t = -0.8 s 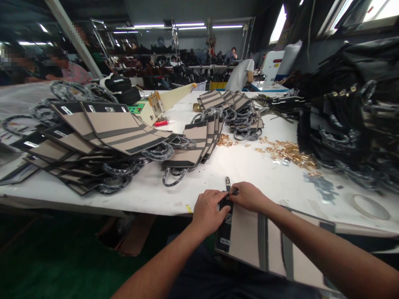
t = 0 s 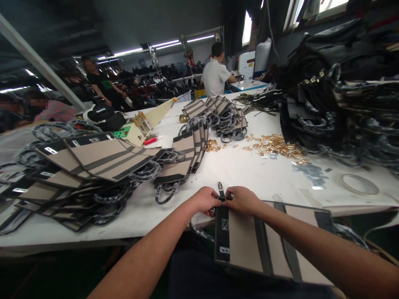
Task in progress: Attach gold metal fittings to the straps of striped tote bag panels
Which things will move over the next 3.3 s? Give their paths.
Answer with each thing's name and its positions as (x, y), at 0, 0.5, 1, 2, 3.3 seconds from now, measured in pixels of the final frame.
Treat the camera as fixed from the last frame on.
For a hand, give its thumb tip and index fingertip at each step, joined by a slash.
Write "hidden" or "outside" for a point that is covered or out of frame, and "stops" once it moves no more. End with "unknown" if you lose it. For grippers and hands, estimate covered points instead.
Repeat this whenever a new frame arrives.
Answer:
slim metal hand tool: (229, 196) (236, 186) (236, 192) (223, 193) (217, 189)
right hand: (226, 202)/(227, 200) (225, 190)/(229, 194) (243, 175)/(246, 183) (219, 177)/(227, 191) (211, 182)/(220, 193)

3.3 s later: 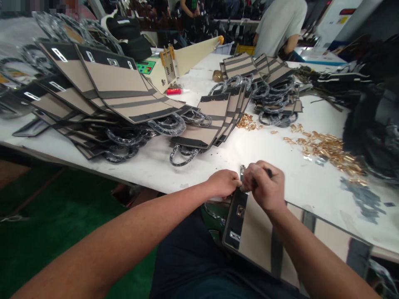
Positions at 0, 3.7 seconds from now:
striped beige bag panel with handle: (293, 245) (133, 88)
slim metal hand tool: (259, 178) (241, 172)
right hand: (254, 165)/(260, 183) (227, 152)/(224, 162)

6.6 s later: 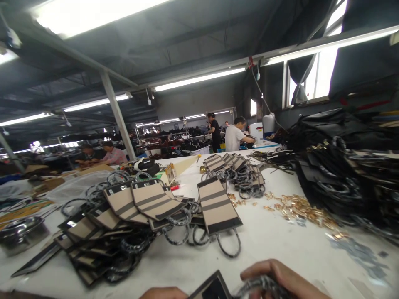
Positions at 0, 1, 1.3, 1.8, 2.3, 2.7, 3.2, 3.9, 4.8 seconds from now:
striped beige bag panel with handle: (211, 290) (253, 297) (264, 298) outside outside outside outside outside (218, 296)
slim metal hand tool: hidden hidden hidden hidden (279, 292) (276, 291) (264, 270) (270, 290) (282, 249)

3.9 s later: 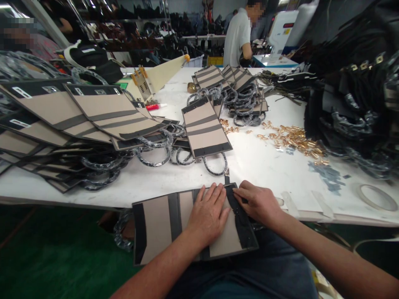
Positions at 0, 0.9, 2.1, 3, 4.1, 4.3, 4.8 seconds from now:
striped beige bag panel with handle: (195, 223) (195, 202) (190, 203) (192, 227) (186, 225) (187, 213) (186, 218)
slim metal hand tool: (242, 199) (265, 172) (324, 175) (236, 185) (236, 191) (255, 174) (289, 148)
small slotted metal backing plate: hidden hidden (310, 162) (227, 191) (226, 190) (232, 190) (230, 188)
left hand: (229, 209)/(227, 190) (224, 203)/(229, 187) (225, 203)/(228, 187) (229, 211)/(226, 189) (226, 193)/(230, 192) stops
right hand: (237, 194)/(235, 196) (259, 171)/(255, 169) (311, 163)/(310, 165) (233, 193)/(229, 195) (236, 194)/(230, 193) (244, 174)/(242, 171) (281, 149)/(281, 150)

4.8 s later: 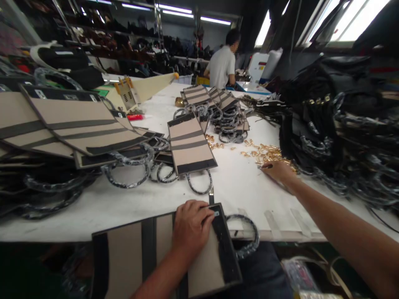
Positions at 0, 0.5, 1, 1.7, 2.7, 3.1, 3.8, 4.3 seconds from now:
striped beige bag panel with handle: (163, 256) (172, 262) (174, 264) (173, 265) (174, 263) (174, 264) (176, 261) (176, 266)
slim metal hand tool: (271, 169) (268, 213) (229, 234) (229, 237) (228, 210) (227, 215) (216, 217) (220, 218)
small slotted metal backing plate: (216, 213) (219, 219) (218, 222) (218, 221) (217, 217) hidden hidden hidden
square metal lock fitting: (261, 168) (242, 211) (223, 250) (222, 246) stops
left hand: (211, 216)/(215, 216) (216, 221)/(216, 221) (216, 223)/(216, 221) (216, 223)/(216, 221) (215, 220)/(215, 219) (213, 218)/(211, 210) stops
right hand: (264, 169)/(264, 170) (244, 208)/(245, 205) (226, 240)/(219, 243) (225, 238)/(222, 241) (238, 183)/(243, 199) (213, 204)/(222, 221) (222, 199)/(229, 219) (219, 200)/(228, 219)

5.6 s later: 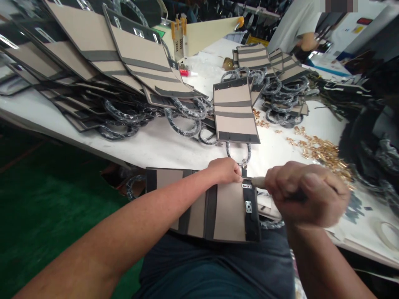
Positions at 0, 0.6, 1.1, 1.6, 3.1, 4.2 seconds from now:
striped beige bag panel with handle: (203, 204) (200, 206) (222, 204) (245, 202) (206, 204) (211, 202)
slim metal hand tool: (268, 184) (283, 182) (266, 194) (255, 202) (262, 214) (312, 227)

